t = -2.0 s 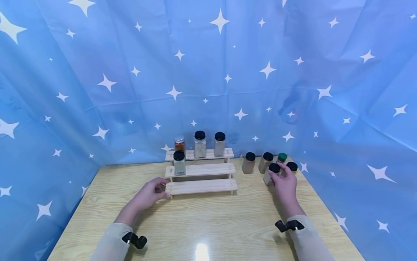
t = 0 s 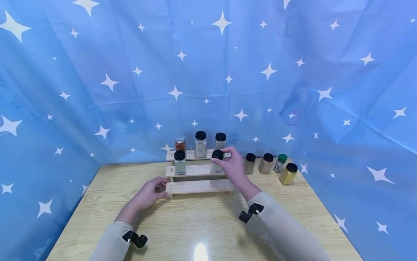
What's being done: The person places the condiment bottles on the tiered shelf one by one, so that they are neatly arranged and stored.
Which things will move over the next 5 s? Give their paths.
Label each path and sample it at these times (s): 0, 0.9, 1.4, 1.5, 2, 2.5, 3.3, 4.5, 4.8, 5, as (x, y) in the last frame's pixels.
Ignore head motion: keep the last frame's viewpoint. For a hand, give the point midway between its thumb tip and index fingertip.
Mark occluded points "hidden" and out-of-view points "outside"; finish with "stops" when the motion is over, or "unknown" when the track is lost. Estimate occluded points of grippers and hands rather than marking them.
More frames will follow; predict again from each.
black-lidded jar of white powder: (217, 162) (202, 162) stops
right hand: (221, 155) (206, 155) (204, 155) (204, 155) (205, 155) (218, 158) (260, 163) (298, 164) stops

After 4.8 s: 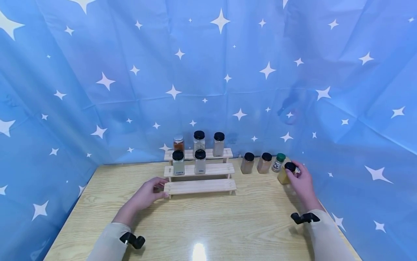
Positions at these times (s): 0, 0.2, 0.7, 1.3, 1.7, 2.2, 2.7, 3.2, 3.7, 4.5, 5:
black-lidded jar of yellow powder: (286, 173) (286, 173) (285, 173) (269, 171) (257, 168) (244, 165) (231, 164) (222, 163) (220, 161) stops
right hand: (295, 165) (294, 164) (293, 165) (276, 165) (263, 162) (248, 159) (235, 158) (226, 156) (224, 155) (224, 155) (239, 156)

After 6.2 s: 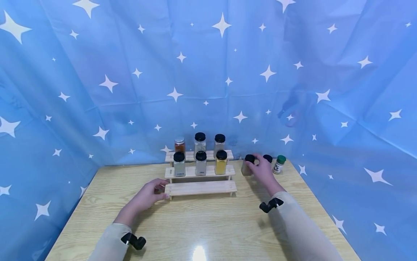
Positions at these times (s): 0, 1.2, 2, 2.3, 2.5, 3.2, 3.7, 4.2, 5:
black-lidded jar of gray-brown spice: (248, 165) (246, 171) (225, 176) (214, 179) (203, 180) (184, 181) (180, 182) stops
right hand: (254, 158) (251, 165) (229, 172) (217, 175) (207, 175) (187, 176) (182, 178) stops

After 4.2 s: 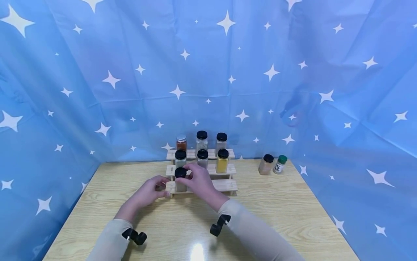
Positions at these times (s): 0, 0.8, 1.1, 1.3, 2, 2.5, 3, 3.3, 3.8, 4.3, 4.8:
black-lidded jar of tan spice: (266, 165) (266, 165) (266, 165) (266, 165) (266, 165) (266, 165) (268, 164) (268, 165) (267, 166) (263, 168) (253, 171)
right hand: (183, 175) (183, 175) (190, 178) (205, 180) (255, 165) (273, 157) (274, 156) (274, 156) (273, 159) (267, 161) (255, 165)

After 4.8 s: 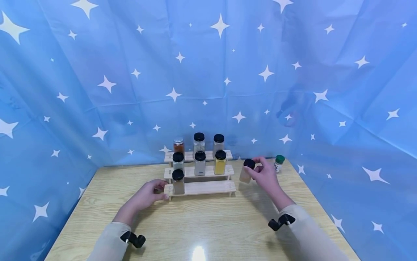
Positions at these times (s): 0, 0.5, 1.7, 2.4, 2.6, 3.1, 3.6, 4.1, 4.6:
black-lidded jar of tan spice: (247, 170) (235, 174) (207, 180) (200, 181) stops
right hand: (253, 165) (240, 169) (211, 175) (203, 176) (203, 176) (203, 175) (205, 176) (218, 178) (247, 169)

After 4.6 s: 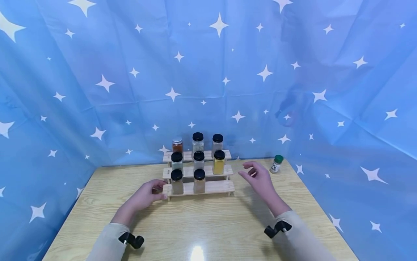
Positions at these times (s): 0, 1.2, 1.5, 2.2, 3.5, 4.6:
small green-capped bottle: (276, 164) (276, 164) (276, 164) (277, 164) (246, 172) (221, 180)
right hand: (245, 169) (283, 160) (284, 159) (282, 159) (251, 167) (225, 176)

